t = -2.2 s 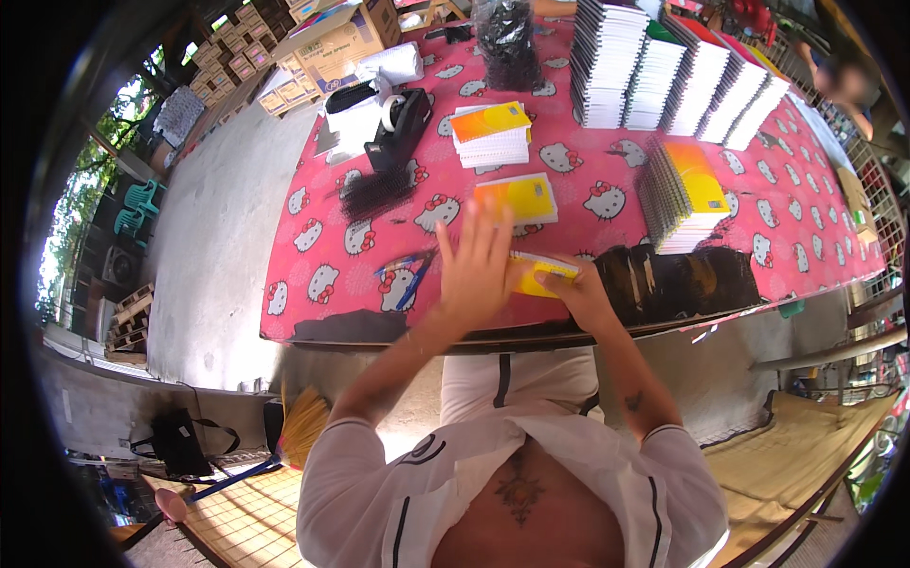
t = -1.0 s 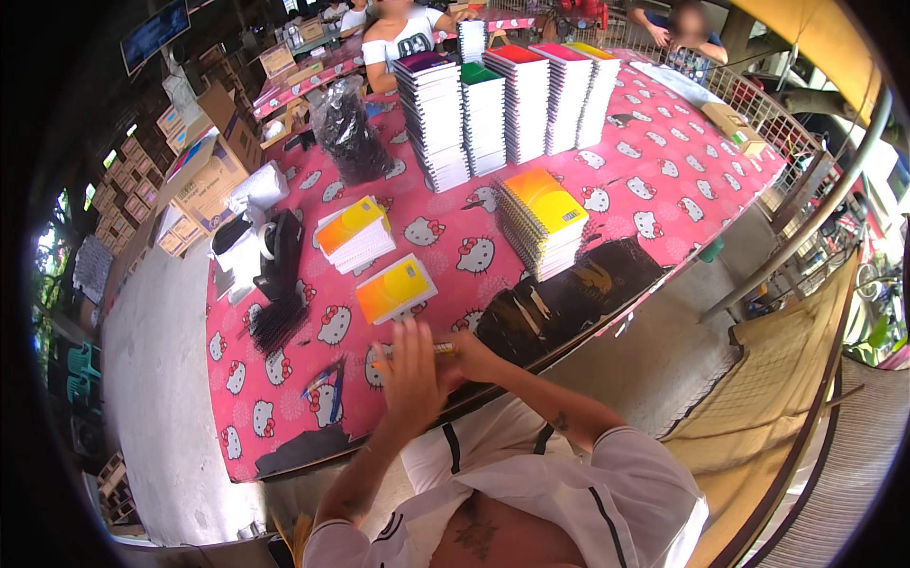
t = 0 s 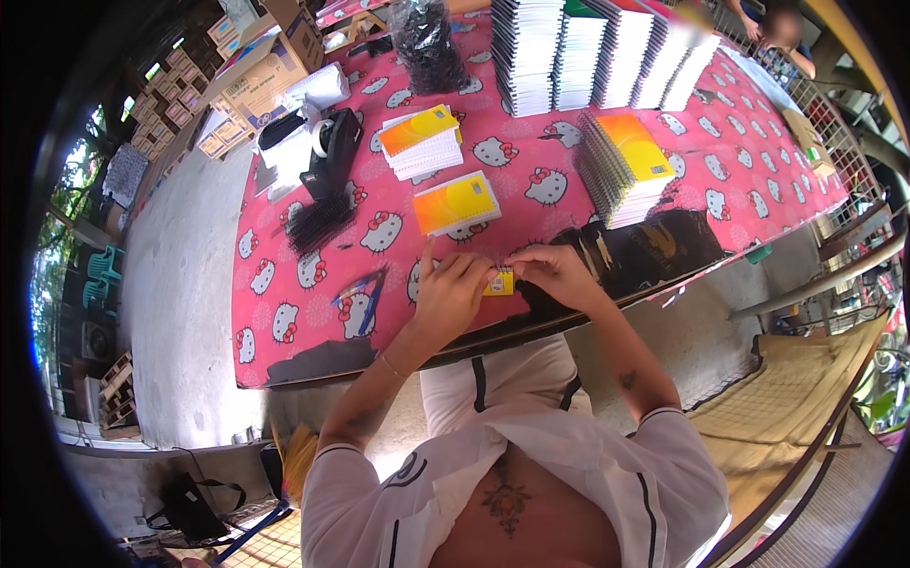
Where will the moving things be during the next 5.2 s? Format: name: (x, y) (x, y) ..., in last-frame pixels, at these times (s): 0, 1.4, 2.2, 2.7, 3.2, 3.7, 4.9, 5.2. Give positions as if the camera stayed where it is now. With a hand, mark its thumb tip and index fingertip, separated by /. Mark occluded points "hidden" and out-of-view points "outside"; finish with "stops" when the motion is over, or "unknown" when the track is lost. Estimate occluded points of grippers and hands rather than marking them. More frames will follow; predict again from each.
yellow-orange notebook: (478, 281) (631, 143) stops
yellow-orange notebook: (455, 203) (455, 203) (455, 203) (454, 201) (452, 197) (456, 201) (488, 266) (482, 271)
left hand: (490, 273)/(487, 264) (593, 123)/(584, 130) (636, 103)/(603, 118) (462, 226)/(461, 209) (452, 211)/(451, 203) (433, 197)/(431, 193) (461, 270)/(454, 237) (339, 228)/(332, 214)
right hand: (518, 274)/(509, 259) (659, 125)/(636, 121) (613, 169)/(617, 158) (538, 203)/(546, 176) (489, 222)/(491, 199) (484, 225)/(492, 198) (497, 270)/(490, 255) (499, 269)/(488, 256)

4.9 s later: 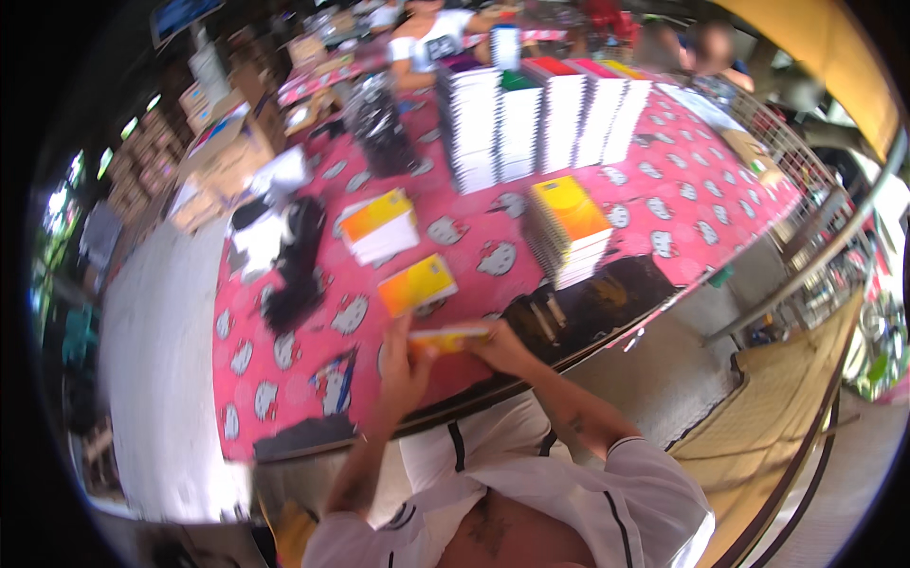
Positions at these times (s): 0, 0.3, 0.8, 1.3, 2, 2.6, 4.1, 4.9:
black spiral coil: hidden hidden (344, 354) (345, 355) (348, 352) (349, 356) (438, 339) (438, 344)
left hand: (424, 344)/(414, 314) (309, 309)/(301, 296) (398, 346)/(394, 334) (395, 337)/(391, 327) (419, 345)/(410, 323) (423, 346)/(417, 335) (432, 346)/(421, 321) (479, 386)/(448, 338)

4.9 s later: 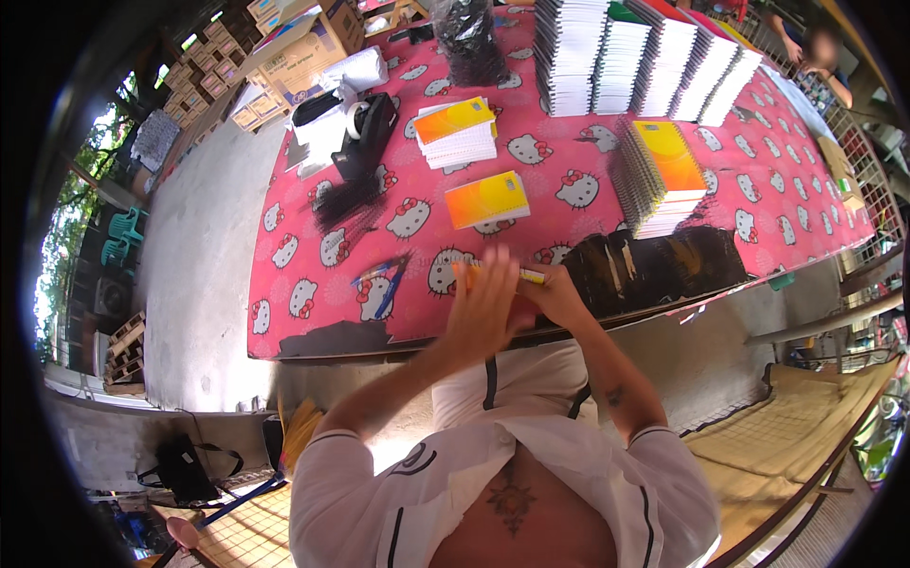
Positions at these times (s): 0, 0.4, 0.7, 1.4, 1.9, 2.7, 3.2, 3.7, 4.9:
yellow-orange notebook: (499, 274) (496, 275) (500, 275) (519, 266) (668, 157) stops
yellow-orange notebook: (486, 199) (486, 199) (486, 199) (486, 199) (486, 199) (488, 194) (486, 196) (484, 195) (500, 252)
left hand: (532, 321)/(511, 263) (538, 303)/(517, 247) (520, 281)/(517, 258) (531, 260)/(536, 247) (642, 172)/(656, 166) (492, 209)/(492, 200) (490, 200)/(486, 193) (493, 195)/(488, 189) (492, 261)/(486, 231)
right hand: (516, 284)/(509, 268) (516, 283)/(509, 268) (513, 286)/(513, 265) (562, 260)/(567, 245) (676, 198)/(694, 166) (531, 228)/(535, 204) (528, 214)/(526, 194) (534, 216)/(530, 198) (513, 259)/(518, 236)

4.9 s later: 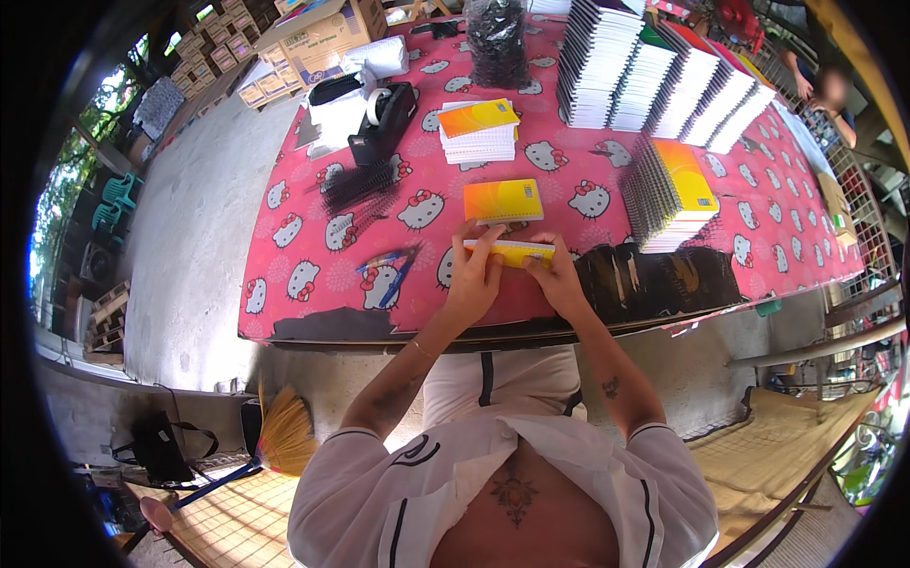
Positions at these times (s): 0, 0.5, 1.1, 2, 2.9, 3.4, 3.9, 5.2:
yellow-orange notebook: (509, 253) (520, 256) (520, 255) (519, 257) (525, 272) (529, 267) (517, 271) (507, 272)
black spiral coil: hidden (363, 204) (377, 214) (410, 249) (501, 246) (527, 252) (518, 260) (508, 265)
left hand: (500, 261)/(498, 230) (390, 203)/(383, 190) (405, 220)/(404, 208) (468, 238)/(462, 230) (510, 268)/(492, 212) (511, 267)/(504, 230) (509, 264)/(507, 253) (536, 303)/(520, 245)
right hand: (521, 261)/(528, 239) (536, 260)/(529, 246) (536, 257)/(527, 242) (536, 259)/(527, 248) (530, 271)/(525, 254) (536, 272)/(531, 257) (526, 277)/(519, 262) (520, 288)/(512, 270)

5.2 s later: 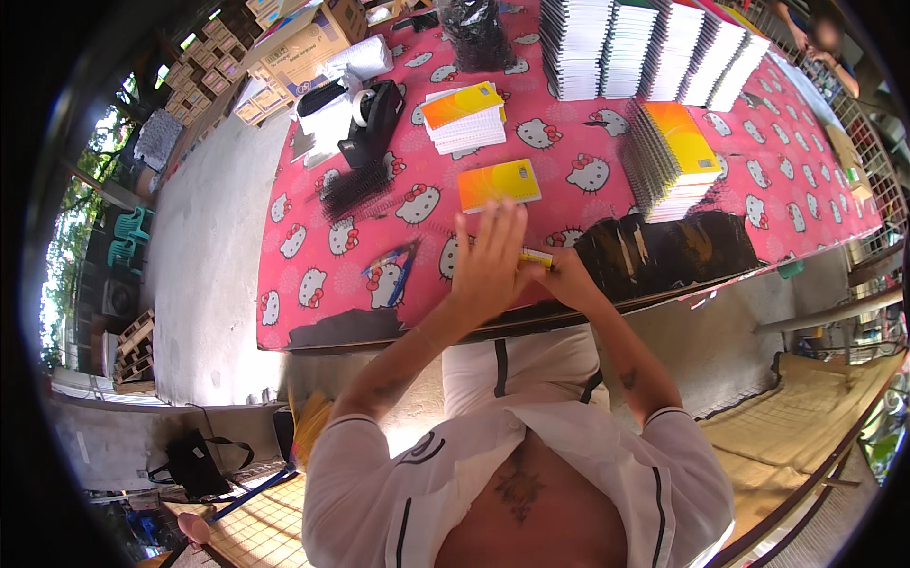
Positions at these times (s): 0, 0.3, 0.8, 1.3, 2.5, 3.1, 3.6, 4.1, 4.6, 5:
yellow-orange notebook: (509, 257) (503, 256) (509, 266) (509, 255) (685, 131) stops
yellow-orange notebook: (499, 185) (499, 185) (499, 185) (499, 185) (501, 186) (523, 212) (535, 231) stops
black spiral coil: hidden hidden hidden hidden hidden hidden hidden (416, 245) (421, 244) (483, 217)
left hand: (542, 286)/(518, 229) (545, 301)/(530, 246) (529, 258)/(528, 250) (519, 255)/(524, 240) (531, 176)/(531, 163) (514, 214)/(521, 203) (490, 219)/(482, 192) (471, 233)/(473, 220) (481, 229)/(481, 208) (516, 260)/(499, 219)
right hand: (526, 272)/(516, 254) (523, 268)/(518, 250) (556, 257)/(552, 249) (547, 257)/(550, 244) (651, 174)/(660, 141) (535, 224)/(543, 173) (544, 234)/(543, 226) (544, 238)/(537, 225) (544, 238)/(538, 227) (546, 232)/(543, 217)

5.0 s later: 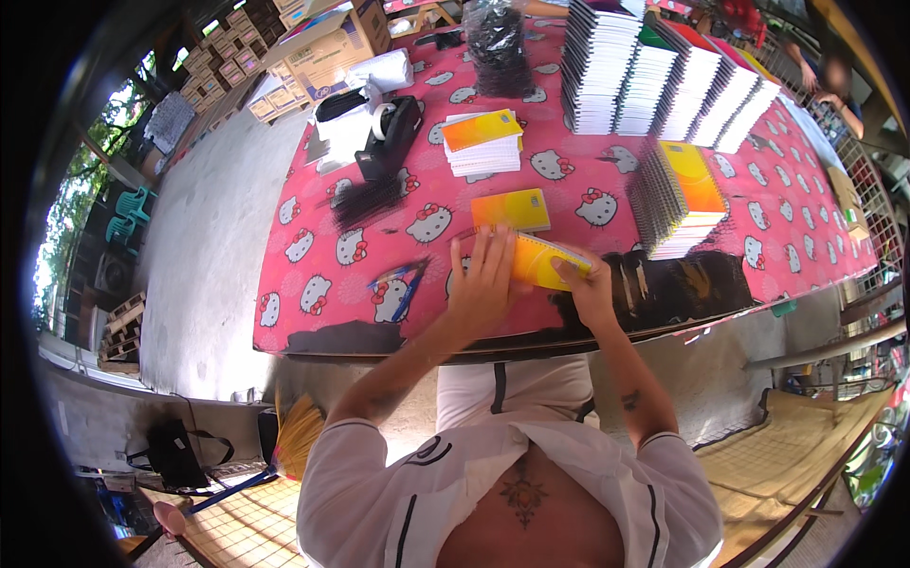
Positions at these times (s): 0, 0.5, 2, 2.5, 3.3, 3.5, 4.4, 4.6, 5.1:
yellow-orange notebook: (547, 263) (545, 267) (526, 276) (525, 270) (529, 278) (529, 278) (686, 181) stops
black spiral coil: (496, 241) (532, 246) (527, 269) (528, 258) hidden hidden hidden hidden hidden
left hand: (524, 286)/(512, 246) (512, 261)/(512, 229) (547, 319)/(537, 263) (559, 323)/(547, 270) (550, 276)/(554, 267) (556, 277)/(556, 263) (663, 188)/(680, 187) (662, 186)/(682, 179) (515, 229)/(515, 219)
right hand: (555, 261)/(554, 247) (552, 265)/(547, 252) (538, 286)/(535, 271) (541, 277)/(538, 266) (567, 280)/(564, 268) (573, 276)/(570, 267) (700, 218)/(714, 189) (708, 220)/(722, 192) (563, 248)/(566, 224)

